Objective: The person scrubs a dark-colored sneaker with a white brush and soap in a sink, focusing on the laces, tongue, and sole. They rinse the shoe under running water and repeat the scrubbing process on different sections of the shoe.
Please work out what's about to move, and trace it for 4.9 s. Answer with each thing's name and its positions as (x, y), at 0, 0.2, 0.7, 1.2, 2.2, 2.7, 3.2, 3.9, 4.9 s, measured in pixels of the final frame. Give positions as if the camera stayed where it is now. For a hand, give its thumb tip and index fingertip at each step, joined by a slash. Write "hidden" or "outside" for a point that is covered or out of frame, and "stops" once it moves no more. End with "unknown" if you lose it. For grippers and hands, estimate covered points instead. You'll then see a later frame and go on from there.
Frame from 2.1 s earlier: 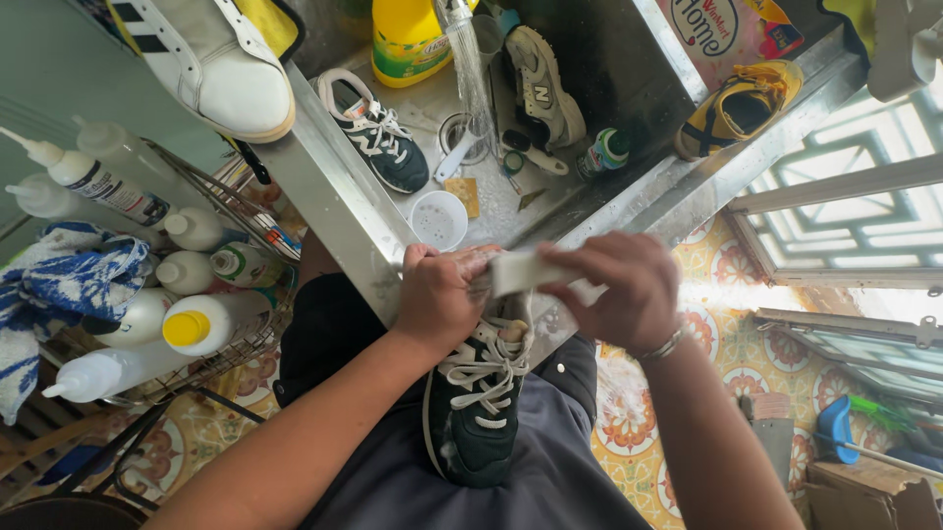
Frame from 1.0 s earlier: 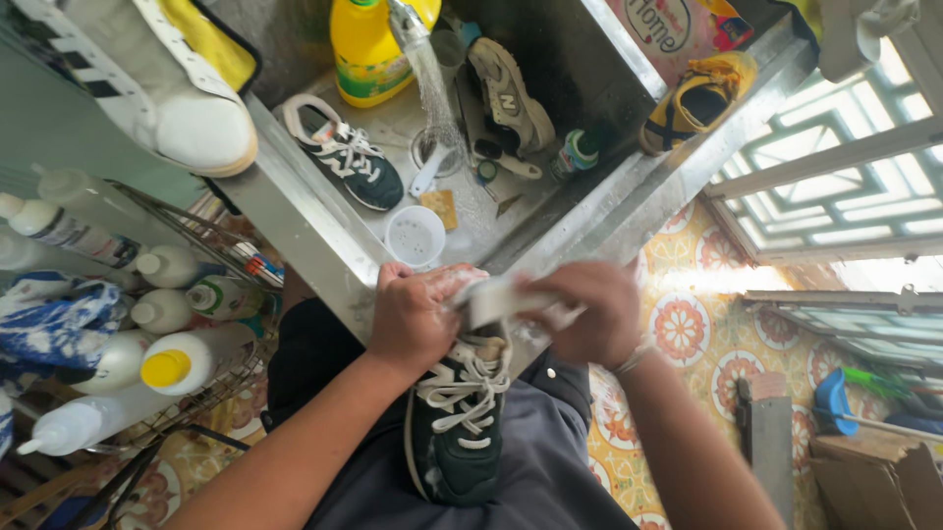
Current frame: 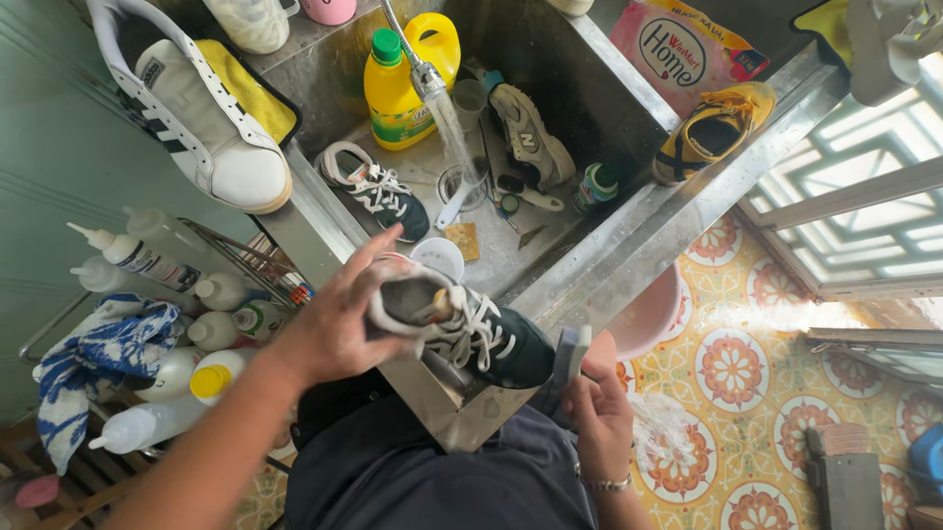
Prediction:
dark green sneaker with white laces: (464, 324) (468, 339) (471, 303) (486, 330) (452, 195) (446, 156) (478, 127) (500, 111) (446, 181)
white rectangular scrub brush: (570, 361) (582, 334) (491, 358) (489, 369) (459, 288) (448, 256) stops
left hand: (410, 343)/(409, 267) (411, 375)/(413, 323) (442, 398)/(437, 361) (473, 405)/(479, 361) (450, 213)/(456, 183) (429, 190)/(431, 166) (444, 164)/(454, 147) (461, 115)/(466, 125) (418, 193)/(442, 196)
right hand: (579, 380)/(576, 364) (587, 359)/(581, 347) (502, 383)/(511, 357) (509, 381)/(515, 355) (489, 180)/(470, 187) (464, 137)/(469, 128) (479, 120)/(504, 107) (482, 112)/(531, 97) (449, 134)/(479, 140)

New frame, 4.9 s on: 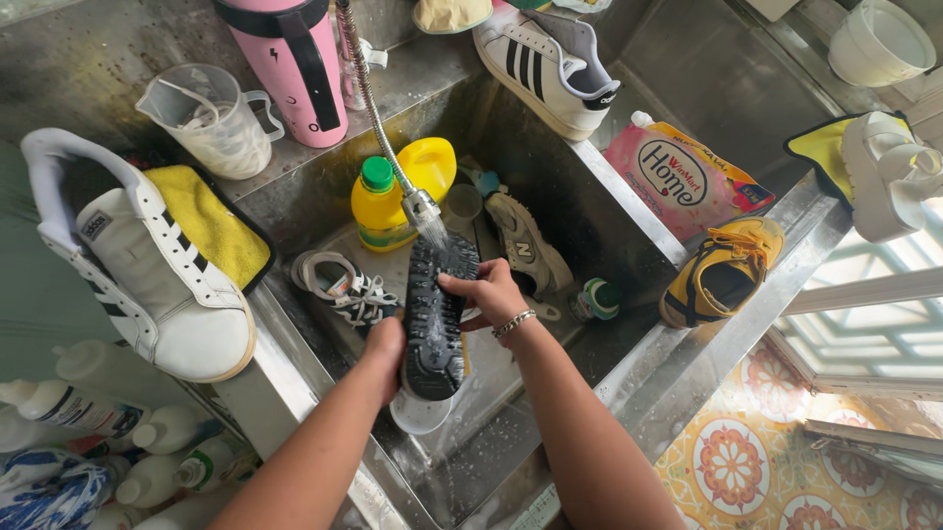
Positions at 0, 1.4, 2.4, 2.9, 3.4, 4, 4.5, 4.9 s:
dark green sneaker with white laces: (438, 314) (483, 281) (486, 255) (495, 264) (462, 308) (452, 323) (461, 313) (462, 285)
left hand: (405, 321)/(432, 322) (415, 236)/(440, 250) (421, 230)/(423, 236) (456, 242)/(447, 271) (434, 284)/(464, 334) (422, 233)/(433, 241) (428, 228)/(437, 237) (405, 223)/(420, 224)
right hand: (442, 276)/(474, 268) (512, 225)/(561, 239) (518, 220)/(565, 214) (529, 220)/(565, 208) (480, 242)/(465, 266) (442, 260)/(440, 246) (457, 250)/(455, 264) (443, 283)/(465, 238)

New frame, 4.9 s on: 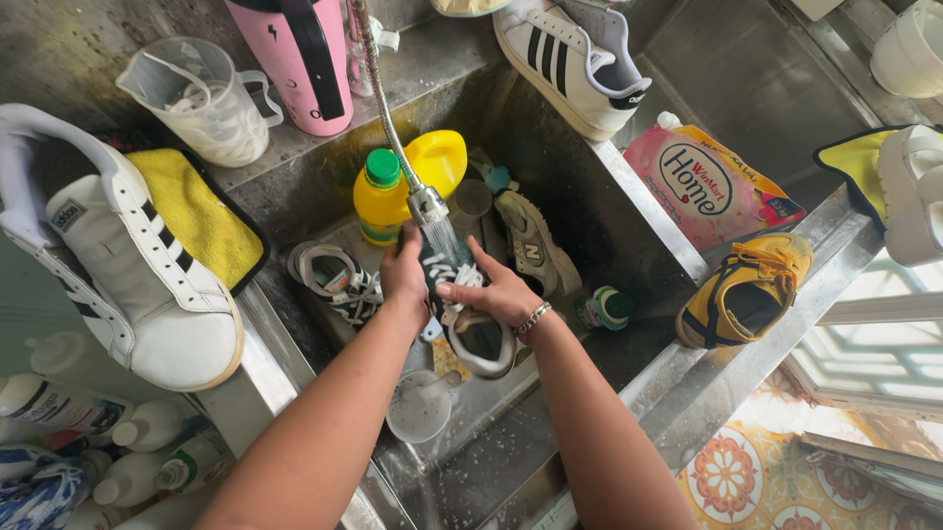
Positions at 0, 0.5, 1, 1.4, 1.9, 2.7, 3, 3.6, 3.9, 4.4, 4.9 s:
dark green sneaker with white laces: (463, 294) (459, 291) (472, 261) (487, 236) (471, 236) (482, 247) (498, 250) (495, 258) (499, 257) (494, 255) (484, 268)
left hand: (406, 224)/(421, 225) (410, 225)/(430, 223) (433, 252)/(443, 253) (460, 279)/(441, 276) (449, 242)/(458, 244) (450, 228)/(455, 259) (505, 263)/(479, 277) (484, 245)/(488, 258) (500, 239)/(474, 274) (470, 233)/(470, 264) (468, 236)/(456, 273)
right hand: (443, 295)/(469, 243) (456, 306)/(469, 249) (461, 275)/(478, 247) (466, 259)/(505, 238) (482, 236)/(477, 240) (481, 254)/(481, 268) (507, 249)/(479, 265) (510, 231)/(520, 250) (514, 229)/(521, 255) (506, 229)/(518, 254) (512, 235)/(507, 266)

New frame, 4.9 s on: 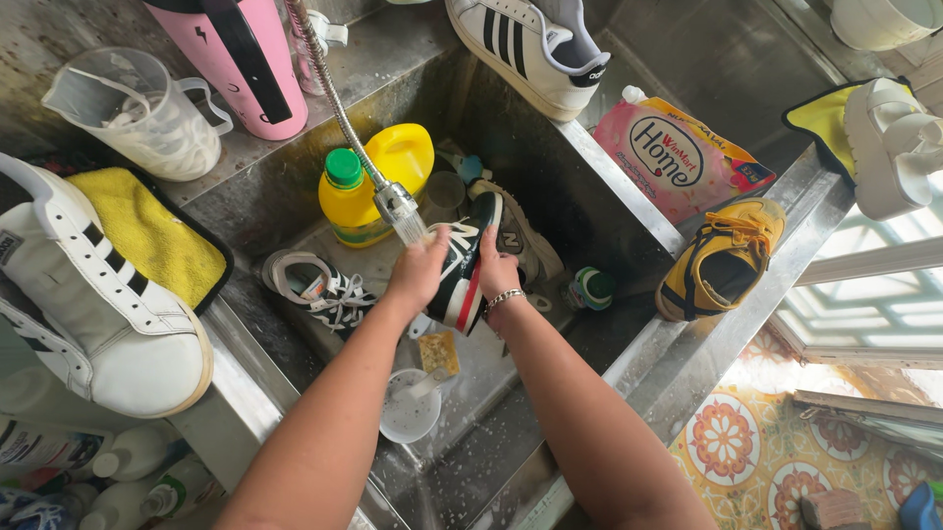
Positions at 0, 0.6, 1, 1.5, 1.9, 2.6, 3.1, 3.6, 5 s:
dark green sneaker with white laces: (466, 262) (470, 244) (464, 271) (462, 270) (504, 208) (507, 282) (732, 516) (653, 484) hidden
left hand: (445, 232)/(438, 270) (463, 234)/(451, 258) (458, 227)/(442, 263) (450, 222)/(434, 261) (466, 220)/(462, 253) (471, 260)/(485, 244) (681, 505)/(703, 464) (630, 503)/(619, 388) (604, 445)/(596, 429)
right hand: (490, 227)/(490, 257) (498, 217)/(484, 244) (486, 232)/(461, 252) (485, 229)/(463, 250) (504, 210)/(544, 202) (504, 334)/(588, 265) outside/(733, 483) (674, 490)/(657, 479) outside

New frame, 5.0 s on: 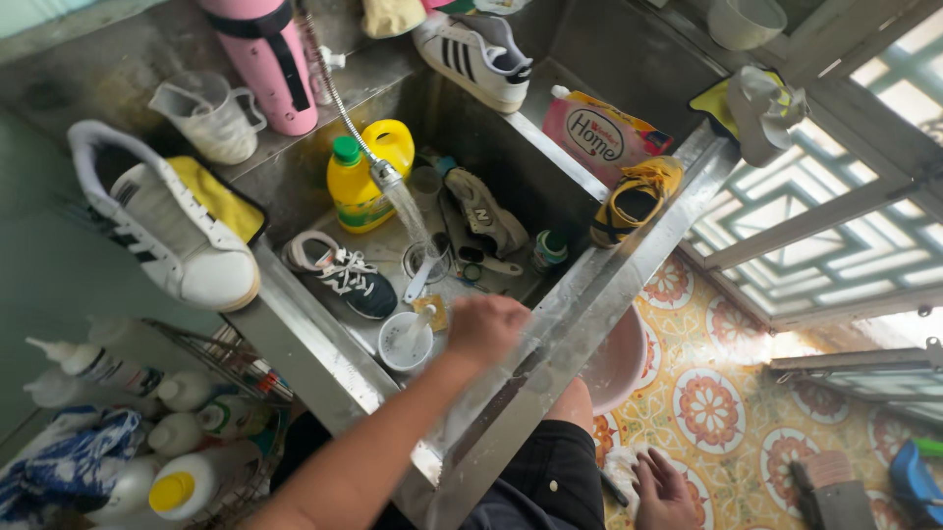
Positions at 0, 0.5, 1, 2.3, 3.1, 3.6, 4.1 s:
dark green sneaker with white laces: (340, 274) (296, 272) (308, 272) (328, 344) (261, 333) (269, 351) (352, 399)
white oval-headed brush with handle: (424, 269) (424, 269) (424, 269) hidden hidden (422, 326) (452, 357)
left hand: (528, 314)/(523, 306) (299, 242)/(284, 230) (319, 261)/(298, 252) (311, 380)/(323, 364) (239, 362)/(273, 337) (295, 395)/(296, 359) (383, 437)/(389, 391)
right hand: (640, 450)/(650, 438) (387, 348)/(376, 323) (360, 343)/(367, 344) (384, 254)/(390, 220) (326, 348)/(335, 339) (438, 366)/(433, 305) (444, 393)/(448, 366)

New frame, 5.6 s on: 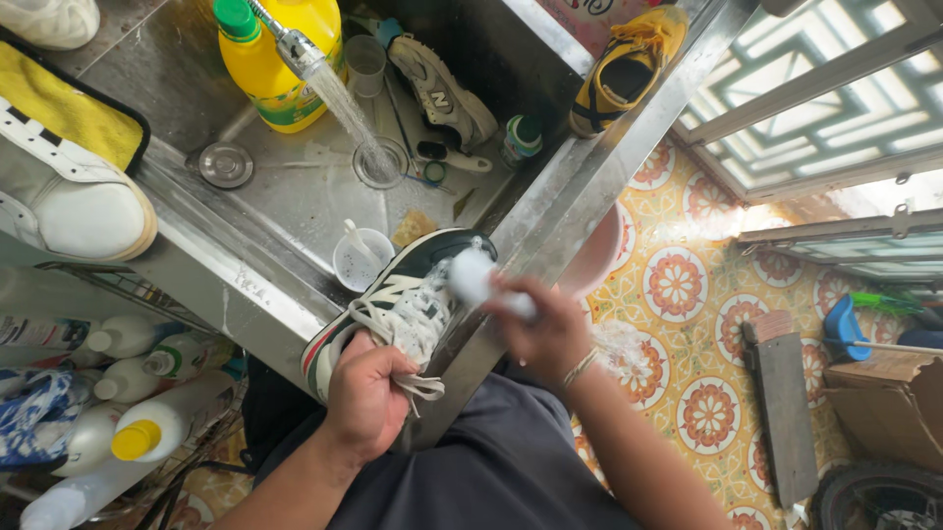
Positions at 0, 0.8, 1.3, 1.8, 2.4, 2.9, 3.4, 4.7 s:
dark green sneaker with white laces: (398, 309) (372, 322) (378, 321) (378, 326) (376, 322) (384, 317) stops
white oval-headed brush with handle: (486, 284) (464, 286) (428, 316) (496, 266) (483, 253) (386, 337) (419, 299) (392, 334)
left hand: (402, 356)/(416, 301) (412, 380)/(417, 383) (420, 385)/(422, 392) (420, 381)/(423, 386) (426, 371)/(436, 377) (433, 363)/(434, 357) (434, 363)/(437, 349) (436, 358)/(438, 340)
right hand: (483, 323)/(484, 299) (460, 319)/(463, 296) (459, 322)/(468, 303) (480, 298)/(489, 280) (465, 293)/(470, 268) (425, 342)/(421, 314) (438, 327)/(434, 300) (428, 344)/(428, 325)

